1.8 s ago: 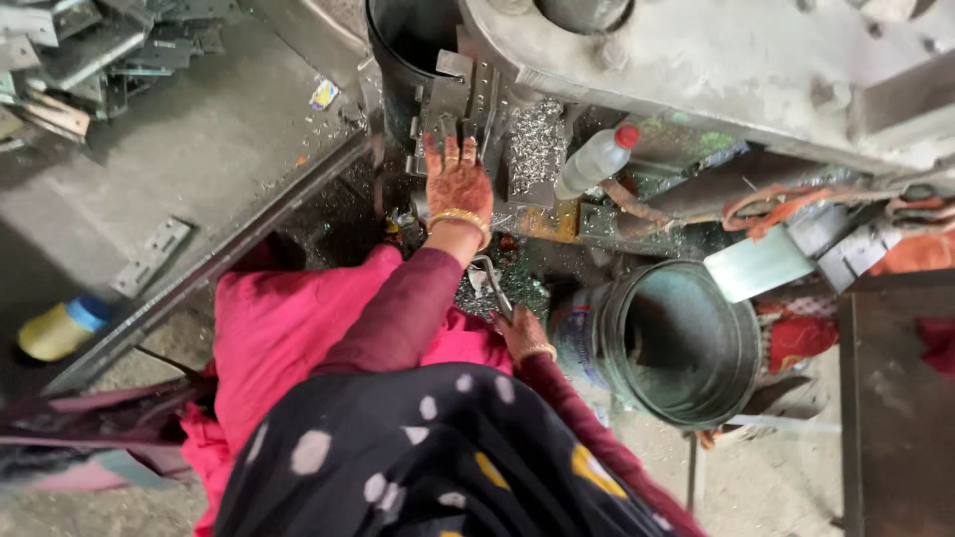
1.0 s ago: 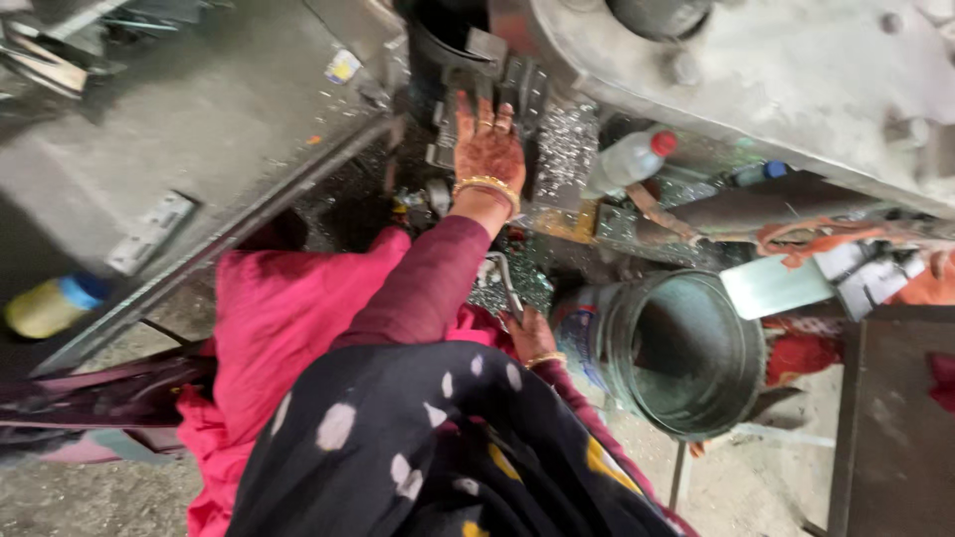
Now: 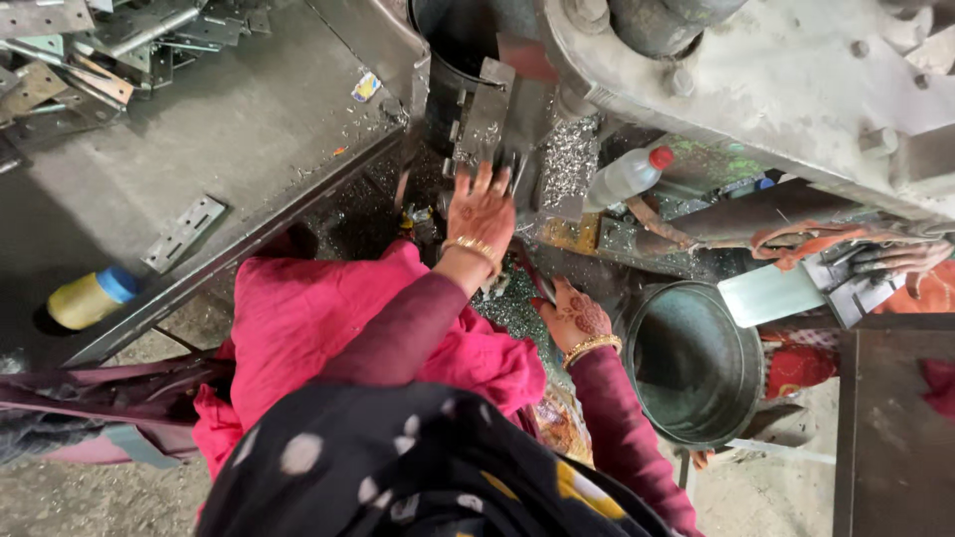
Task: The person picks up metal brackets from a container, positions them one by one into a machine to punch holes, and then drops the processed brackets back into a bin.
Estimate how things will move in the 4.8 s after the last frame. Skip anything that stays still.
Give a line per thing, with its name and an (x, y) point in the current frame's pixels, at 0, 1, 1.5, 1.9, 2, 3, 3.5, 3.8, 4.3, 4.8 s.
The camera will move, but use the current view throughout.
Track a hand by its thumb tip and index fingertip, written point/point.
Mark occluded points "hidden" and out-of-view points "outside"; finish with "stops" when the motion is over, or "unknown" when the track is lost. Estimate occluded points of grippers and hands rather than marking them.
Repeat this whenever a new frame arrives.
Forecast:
metal machine lever: (531, 272) (513, 299) (515, 297) (540, 291) (536, 287) (530, 261) (518, 293) (511, 298) (517, 279) (503, 301)
steel hinge bracket: (504, 164) (498, 138) (492, 127) hidden hidden hidden hidden hidden hidden hidden
steel hinge bracket: (184, 233) (184, 233) (184, 233) (162, 227) (202, 212) (471, 182) (503, 174) (496, 173) (501, 135) (493, 134)
left hand: (503, 212)/(503, 201) (516, 171)/(507, 155) (509, 170)/(511, 155) (208, 228)/(191, 205) (216, 220)/(204, 198) (469, 196)/(462, 181) (503, 209)/(495, 196) (501, 199)/(496, 183) (501, 192)/(494, 185) (503, 182)/(502, 160)
right hand: (540, 306)/(560, 288) (517, 324)/(529, 324) (513, 334)/(526, 320) (558, 298)/(576, 279) (553, 303)/(574, 282) (533, 264)/(551, 227) (522, 324)/(537, 318) (514, 327)/(519, 314) (512, 329)/(521, 331) (513, 328)/(522, 331)

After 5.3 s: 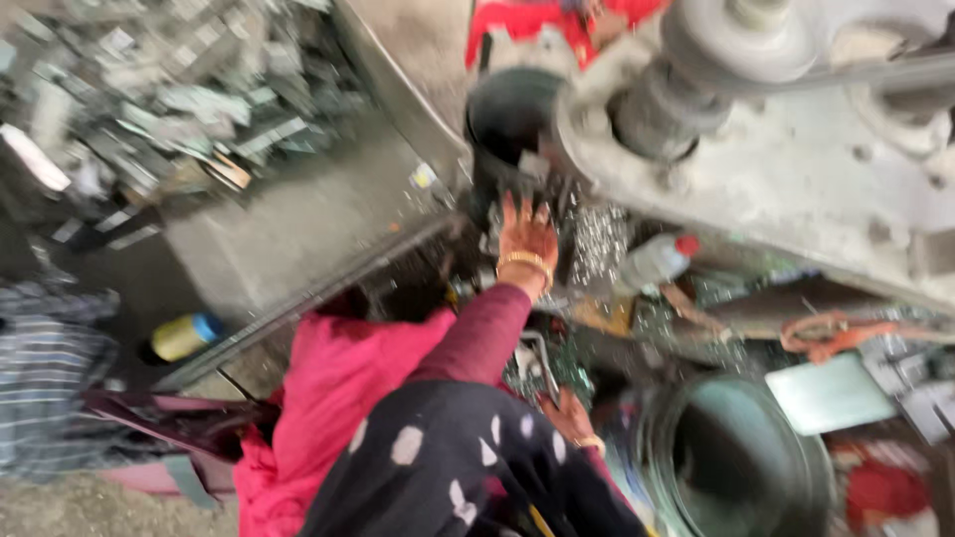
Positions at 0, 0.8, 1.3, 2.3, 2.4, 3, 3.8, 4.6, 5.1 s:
metal machine lever: (543, 365) (566, 362) (542, 344) (522, 374) (527, 372) (553, 392) (573, 360) (573, 360) (562, 339)
steel hinge bracket: (537, 201) (536, 268) (517, 246) (516, 225) (515, 227) (505, 221) hidden hidden hidden
bunch of steel hinge brackets: hidden hidden hidden hidden hidden hidden (168, 23) (281, 217) (269, 219)
left hand: (551, 237)/(545, 223) (545, 291)/(539, 281) (519, 276)/(514, 265) (517, 263)/(513, 259) (527, 258)/(523, 242) (513, 257)/(512, 238) (229, 51)/(191, 8) (329, 256)/(330, 226) (327, 224)/(325, 205)
right hand: (532, 396)/(548, 390) (583, 344)/(603, 332) (554, 362)/(573, 352) (527, 397)/(538, 393) (526, 397)/(534, 400) (555, 403)/(570, 377) (608, 338)/(617, 328) (543, 487)/(515, 480) (563, 355)/(570, 321)

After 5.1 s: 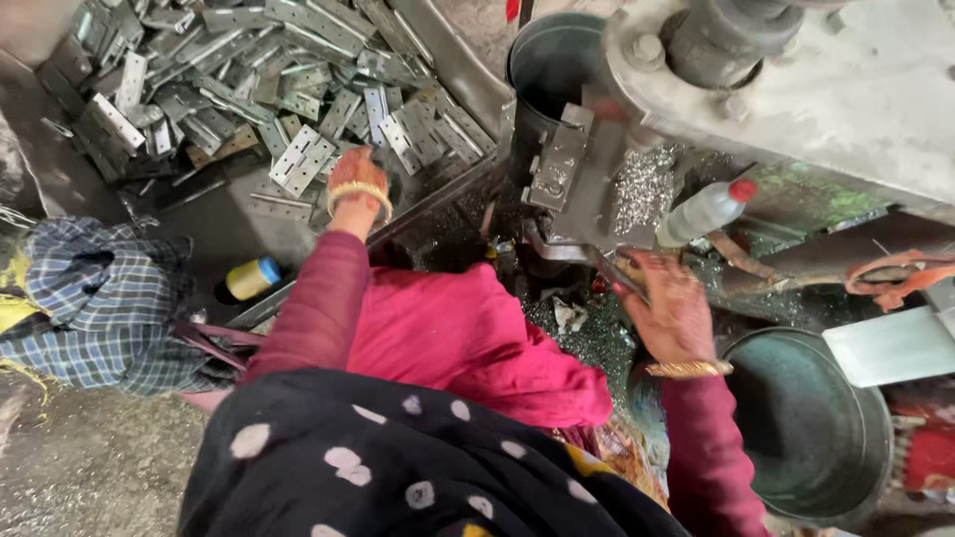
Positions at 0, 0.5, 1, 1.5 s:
metal machine lever: (615, 274) (593, 279) (582, 311) (591, 309)
steel hinge bracket: (379, 161) (564, 191) (570, 166) (571, 144)
left hand: (374, 163)/(371, 143) (572, 227)/(574, 208) (575, 199)/(577, 180) (576, 182)/(578, 163)
right hand: (618, 289)/(628, 254) (598, 298)/(614, 271) (576, 338)/(593, 337) (594, 333)/(603, 335)

